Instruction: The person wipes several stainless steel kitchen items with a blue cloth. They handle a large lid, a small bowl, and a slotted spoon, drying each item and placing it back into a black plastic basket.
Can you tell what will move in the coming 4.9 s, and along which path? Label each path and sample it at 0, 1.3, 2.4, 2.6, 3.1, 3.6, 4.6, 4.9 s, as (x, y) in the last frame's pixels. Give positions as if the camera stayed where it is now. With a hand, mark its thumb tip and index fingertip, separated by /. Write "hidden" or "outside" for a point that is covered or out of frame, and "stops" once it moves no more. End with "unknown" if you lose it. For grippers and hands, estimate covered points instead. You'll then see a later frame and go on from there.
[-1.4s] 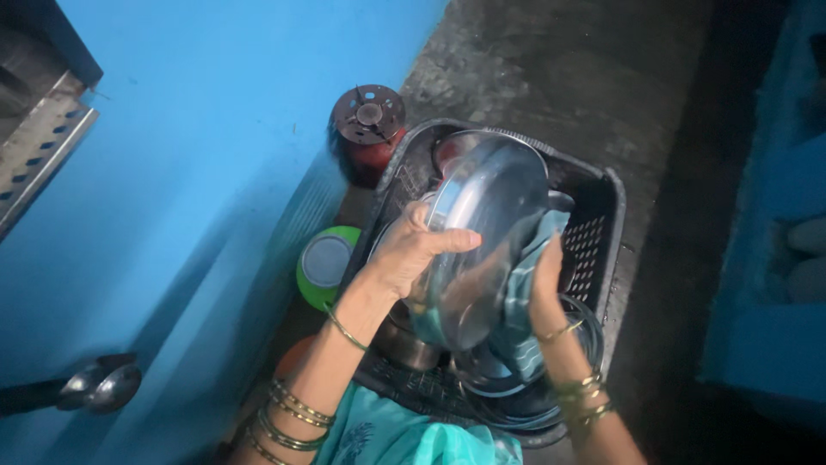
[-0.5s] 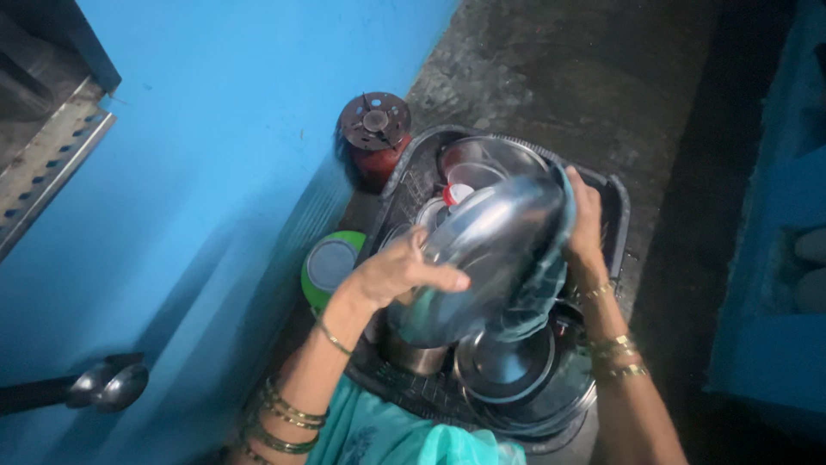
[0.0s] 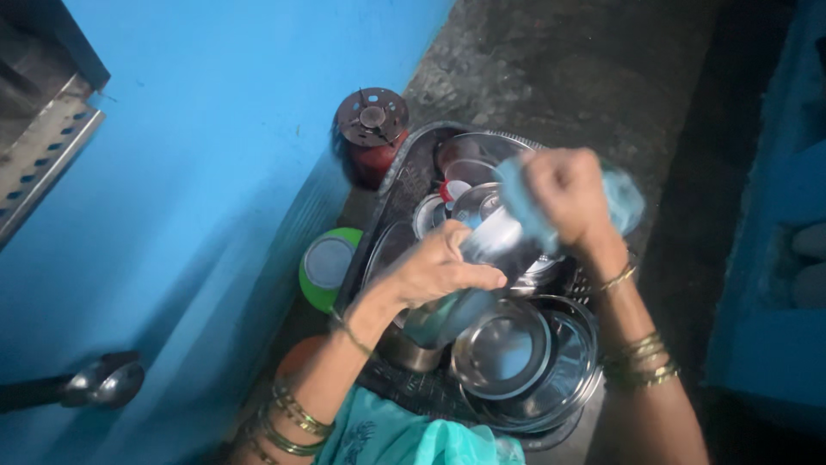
large steel rimmed plate: (484, 265) (478, 231) (472, 250) (457, 226) (465, 231) (470, 241) (467, 288) (465, 278)
blue striped cloth: (561, 200) (542, 183) (532, 264) (516, 257) (520, 200) (540, 293) (490, 267) (502, 261)
left hand: (495, 287)/(503, 262) (468, 258)/(478, 228) (468, 243)/(473, 227) (442, 211)/(452, 207) (426, 188)/(462, 211) (373, 184)/(417, 199) (437, 230)/(448, 186) (453, 238)/(458, 188)
right hand: (526, 165)/(523, 186) (570, 146)/(546, 141) (547, 213)/(535, 208) (495, 256)/(508, 227) (506, 157)/(497, 125) (576, 217)/(548, 235) (452, 248)/(438, 223) (461, 205)/(473, 172)

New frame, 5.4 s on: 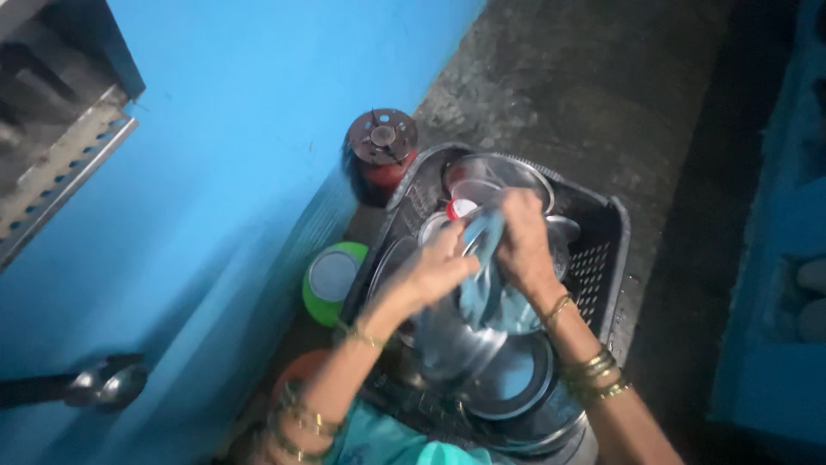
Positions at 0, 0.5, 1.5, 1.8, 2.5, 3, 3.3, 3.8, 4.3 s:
large steel rimmed plate: (465, 294) (473, 301) (463, 293) (481, 278) (445, 244) (474, 264) (478, 258) (475, 238) (467, 207)
blue striped cloth: (493, 274) (518, 275) (517, 267) (514, 242) (504, 275) (467, 284) (487, 313) (496, 266) (441, 298)
left hand: (475, 262)/(481, 225) (473, 265)/(472, 270) (479, 265)/(481, 248) (471, 260)/(467, 252) (408, 225)/(418, 207) (443, 234)/(444, 228) (441, 221)/(457, 234) (447, 202)/(443, 222) (444, 183)/(441, 187)
right hand: (488, 230)/(489, 207) (509, 223)/(516, 206) (508, 221)/(518, 196) (516, 195)/(525, 186) (520, 269)/(507, 257) (449, 261)/(470, 218) (429, 279)/(436, 240) (491, 238)/(508, 235) (435, 280)/(441, 259)

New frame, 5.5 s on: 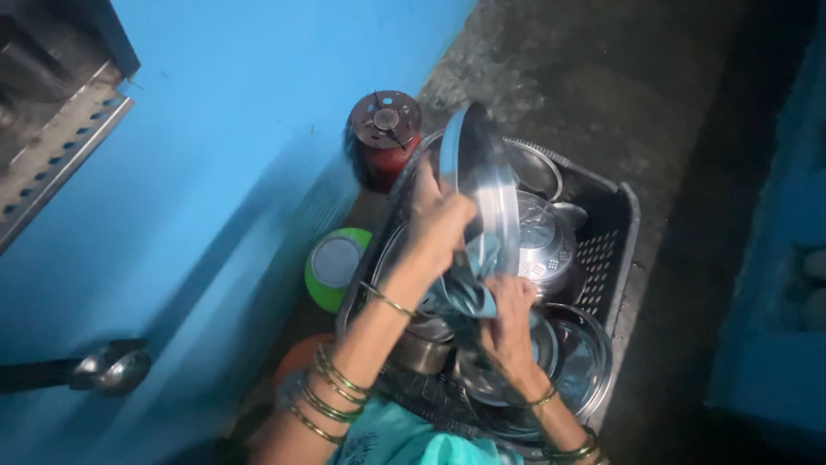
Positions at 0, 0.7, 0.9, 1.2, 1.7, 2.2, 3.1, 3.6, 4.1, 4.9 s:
large steel rimmed plate: (480, 207) (487, 168) (490, 181) (491, 169) (482, 201) (505, 228) (478, 215) (528, 249) (552, 253) (530, 249)
blue striped cloth: (467, 287) (482, 288) (484, 273) (482, 290) (510, 275) (518, 247) (474, 311) (599, 317) (609, 244) (588, 229)
left hand: (465, 210)/(440, 153) (506, 179)/(460, 124) (496, 189)/(473, 125) (500, 184)/(464, 116) (452, 170)/(444, 116) (486, 182)/(472, 158) (466, 152)/(438, 116) (477, 195)/(442, 175) (523, 304)/(500, 305) (528, 285)/(512, 278)
right hand: (486, 309)/(487, 275) (507, 295)/(508, 262) (493, 295)/(494, 262) (496, 309)/(497, 272) (541, 294)/(521, 258) (467, 273)/(466, 231) (481, 315)/(482, 290) (609, 248)/(609, 255) (639, 190)/(623, 208) (611, 174)/(594, 174)

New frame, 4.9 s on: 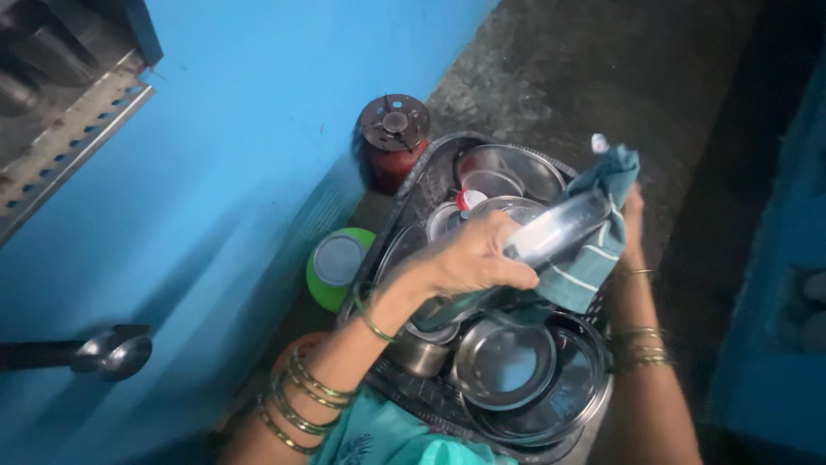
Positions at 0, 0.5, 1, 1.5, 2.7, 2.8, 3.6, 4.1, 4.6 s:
large steel rimmed plate: (532, 252) (496, 223) (517, 232) (522, 248) (454, 226) (438, 212) (448, 217) stops
blue striped cloth: (589, 235) (527, 288) (561, 206) (559, 326) (482, 279) (445, 319) (455, 321) (448, 328) (454, 316)
left hand: (529, 284)/(513, 277) (491, 196)/(491, 196) (520, 196)/(485, 240) (451, 168)/(446, 201) (446, 197)/(441, 168) (417, 182)/(418, 148) (435, 205)/(430, 168) (434, 218)/(436, 177) (445, 218)/(442, 174)
right hand: (613, 181)/(596, 181) (530, 254)/(534, 240) (557, 189)/(579, 159) (581, 269)/(575, 267) (475, 274)/(493, 252) (473, 300)/(476, 282) (427, 273)/(432, 258) (427, 279)/(423, 269) (435, 272)/(451, 257)

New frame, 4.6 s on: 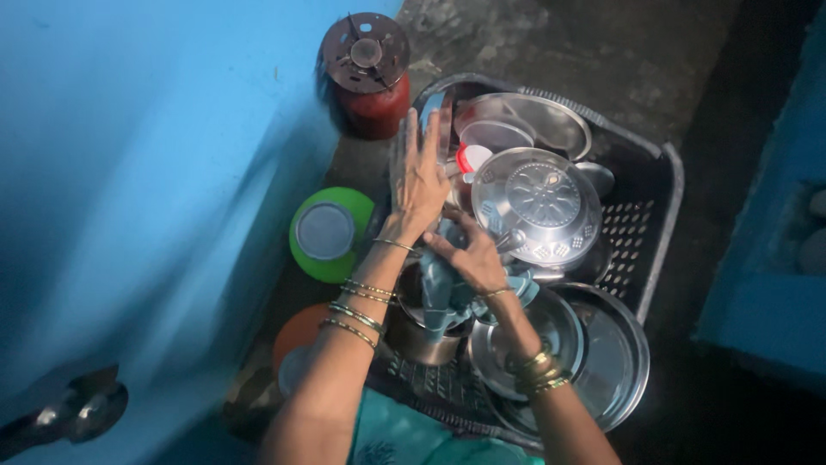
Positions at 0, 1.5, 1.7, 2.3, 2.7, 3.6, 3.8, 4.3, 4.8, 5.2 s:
blue striped cloth: (458, 287) (667, 311) (668, 321) (625, 310) (613, 316) (587, 327) (557, 298) (591, 264) (582, 252) (572, 235)
small shallow steel bowl: (525, 344) (525, 344) (525, 344) (515, 332) (534, 342) (555, 297) (585, 338) (577, 387) (568, 365) (562, 350)
left hand: (437, 169)/(430, 114) (540, 321)/(558, 280) (540, 326)/(550, 274) (542, 289)/(564, 262) (518, 303)/(538, 296) (492, 196)/(489, 189) (512, 210)/(510, 199) (531, 262)/(533, 242) (513, 248)/(511, 233) (511, 247)/(512, 233)
right hand: (432, 239)/(448, 216) (722, 293)/(744, 272) (723, 305)/(745, 286) (605, 301)/(612, 275) (622, 307)/(622, 282) (668, 274)/(628, 242) (531, 281)/(534, 222) (539, 219)/(532, 207) (586, 187)/(555, 173) (582, 173)/(553, 158)

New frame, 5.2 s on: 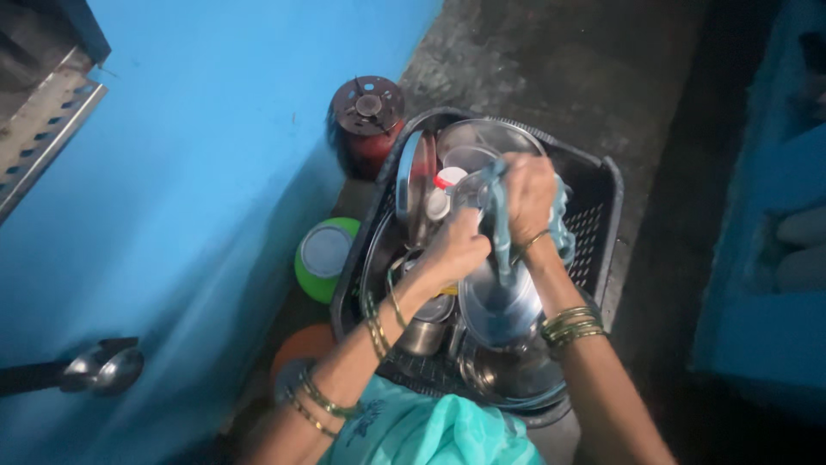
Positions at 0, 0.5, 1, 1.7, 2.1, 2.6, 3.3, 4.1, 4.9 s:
blue striped cloth: (523, 220) (528, 255) (562, 248) (535, 241) (501, 238) (499, 247) (456, 256) (508, 262) (528, 225)
small shallow steel bowl: (497, 265) (468, 216) (451, 207) (455, 212) (485, 223) (489, 207) (465, 180) (485, 227) (486, 244)
left hand: (479, 236)/(480, 227) (435, 198)/(433, 184) (420, 189)/(427, 170) (428, 182)/(429, 172) (450, 176)/(462, 187) (425, 149)/(450, 171) (421, 146)/(436, 150) (503, 227)/(508, 194) (514, 220)/(477, 254)
right hand: (520, 166)/(506, 165) (551, 217)/(560, 227) (565, 208)/(590, 198) (579, 202)/(539, 199) (476, 238)/(474, 210) (432, 258)/(422, 215) (459, 244)/(476, 220) (533, 212)/(531, 203) (533, 180)/(530, 168)

